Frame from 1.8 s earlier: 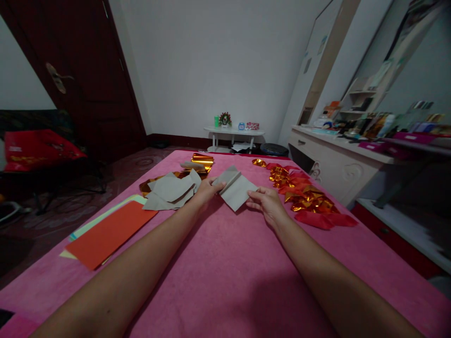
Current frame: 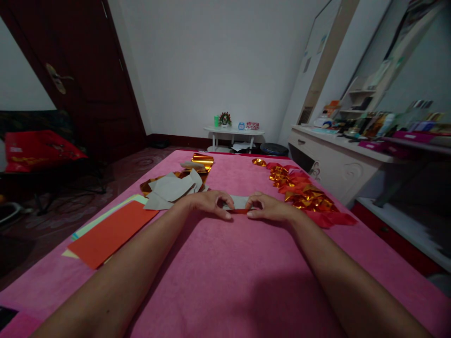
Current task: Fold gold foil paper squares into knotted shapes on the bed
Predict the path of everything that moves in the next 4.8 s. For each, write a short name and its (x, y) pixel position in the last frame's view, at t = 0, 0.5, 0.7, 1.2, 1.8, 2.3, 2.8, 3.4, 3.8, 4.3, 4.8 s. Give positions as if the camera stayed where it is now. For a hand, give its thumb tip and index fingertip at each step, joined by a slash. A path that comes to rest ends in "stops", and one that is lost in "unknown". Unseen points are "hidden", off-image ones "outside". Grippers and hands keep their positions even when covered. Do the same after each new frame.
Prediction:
gold foil paper square: (240, 205) (240, 205) (239, 204) (240, 201) (240, 192) (240, 194) (243, 192) (245, 190) (243, 188) stops
left hand: (227, 218)/(232, 209) (233, 204)/(228, 206) (232, 206)/(230, 198) (234, 212)/(231, 185) (233, 184)/(230, 191) (234, 186)/(231, 188) (236, 191)/(228, 173) (235, 194)/(240, 183) (236, 193)/(238, 188) (235, 193)/(236, 185) (237, 191)/(236, 189)
right hand: (249, 216)/(249, 211) (251, 205)/(254, 210) (248, 207)/(251, 197) (246, 211)/(250, 208) (241, 202)/(242, 201) (240, 197)/(239, 197) (244, 193)/(251, 182) (251, 188)/(262, 187) (253, 189)/(259, 180) (255, 188)/(253, 182) (253, 188)/(253, 189)

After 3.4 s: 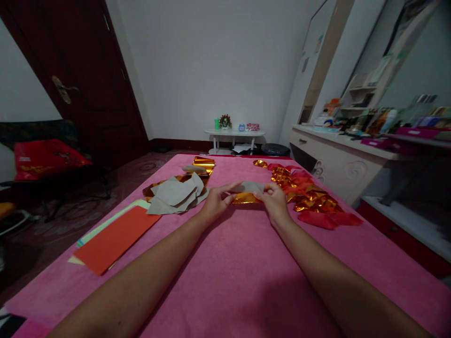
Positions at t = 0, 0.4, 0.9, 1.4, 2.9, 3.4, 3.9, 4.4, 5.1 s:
gold foil paper square: (246, 192) (244, 190) (243, 190) (243, 189) (244, 190) (245, 191) (242, 205) stops
left hand: (237, 197)/(241, 185) (237, 195)/(239, 190) (236, 196)/(237, 187) (238, 193)/(237, 191) (236, 190)/(233, 191) (236, 191)/(231, 191) (231, 201)/(231, 196) (229, 203)/(230, 198) (239, 212)/(234, 214)
right hand: (252, 190)/(263, 189) (254, 191)/(260, 182) (256, 190)/(254, 185) (254, 190)/(254, 191) (256, 191)/(260, 190) (257, 192)/(264, 188) unknown

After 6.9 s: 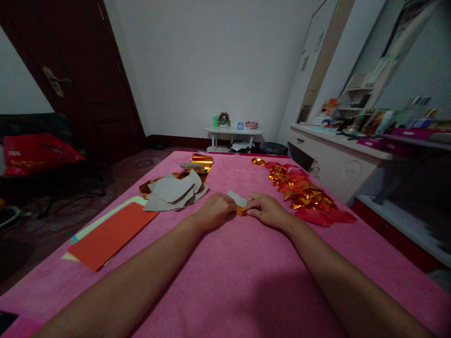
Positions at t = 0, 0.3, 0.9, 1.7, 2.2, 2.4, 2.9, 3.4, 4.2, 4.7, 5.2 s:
gold foil paper square: (239, 204) (239, 202) (239, 203) (241, 202) (240, 203) (241, 201) (239, 186) (243, 191) (242, 215) (236, 217) (234, 223)
left hand: (235, 213)/(238, 213) (239, 217)/(240, 215) (237, 212)/(242, 210) (237, 213)/(242, 213) (240, 210)/(239, 208) (242, 210)/(236, 210) (239, 197)/(226, 181) (238, 193)/(234, 198) (244, 199)/(238, 206) (236, 201)/(234, 200) (231, 210)/(238, 213)
right hand: (249, 212)/(242, 211) (246, 208)/(246, 212) (247, 209)/(248, 211) (250, 207)/(247, 197) (245, 202)/(247, 201) (241, 208)/(249, 210) (240, 195)/(243, 200) (235, 196)/(237, 194) (240, 204)/(242, 204) (247, 217)/(242, 213) (252, 234)/(237, 228)

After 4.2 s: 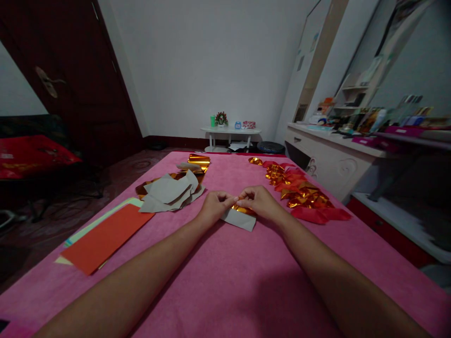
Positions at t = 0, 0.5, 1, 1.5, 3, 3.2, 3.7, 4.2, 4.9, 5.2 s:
gold foil paper square: (239, 215) (232, 217) (231, 222) (227, 222) (229, 221) (229, 221) (225, 221) (223, 214) (237, 210) (236, 212)
left hand: (240, 198)/(235, 206) (232, 201)/(231, 200) (228, 210)/(235, 213) (229, 229)/(236, 222) (233, 229)/(233, 217) (233, 228)/(234, 217) (225, 219)/(232, 218) (226, 201)/(232, 201) (234, 211)/(236, 210) (231, 213)/(237, 211)
right hand: (236, 203)/(238, 204) (243, 217)/(239, 212) (248, 234)/(234, 227) (241, 224)/(233, 224) (237, 221)/(235, 218) (239, 219)/(236, 216) (231, 225)/(231, 222) (233, 224)/(223, 220) (247, 212)/(242, 213) (248, 217)/(241, 216)

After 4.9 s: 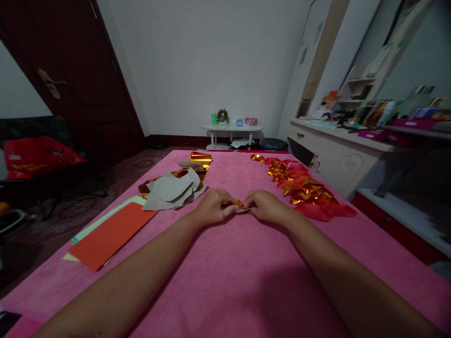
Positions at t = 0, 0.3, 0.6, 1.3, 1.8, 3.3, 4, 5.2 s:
gold foil paper square: (240, 207) (239, 209) (239, 209) (240, 208) (241, 207) (240, 207) (239, 207) (230, 208)
left hand: (236, 208)/(239, 207) (234, 211)/(240, 208) (232, 211)/(239, 213) (240, 218)/(239, 211) (239, 213)/(240, 213) (241, 211)/(244, 209) (241, 215)/(244, 213) (216, 212)/(227, 208)

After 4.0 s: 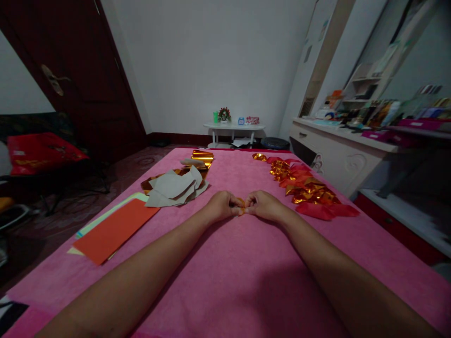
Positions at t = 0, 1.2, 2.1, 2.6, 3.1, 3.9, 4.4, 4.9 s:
gold foil paper square: (241, 206) (232, 206) (235, 207) (235, 203) (237, 200) (236, 199) (236, 205) (234, 203)
left hand: (243, 213)/(246, 211) (217, 209)/(229, 206) (223, 210)/(230, 207) (230, 209)/(230, 204) (233, 202)/(227, 202) (232, 200)/(228, 198) (237, 200)/(236, 205) (237, 197)/(237, 200)
right hand: (246, 212)/(247, 210) (247, 208)/(245, 209) (247, 213)/(245, 208) (249, 204)/(250, 208) (247, 201)/(248, 205) (244, 202)/(245, 201) (240, 199)/(242, 207) (240, 200)/(243, 209)

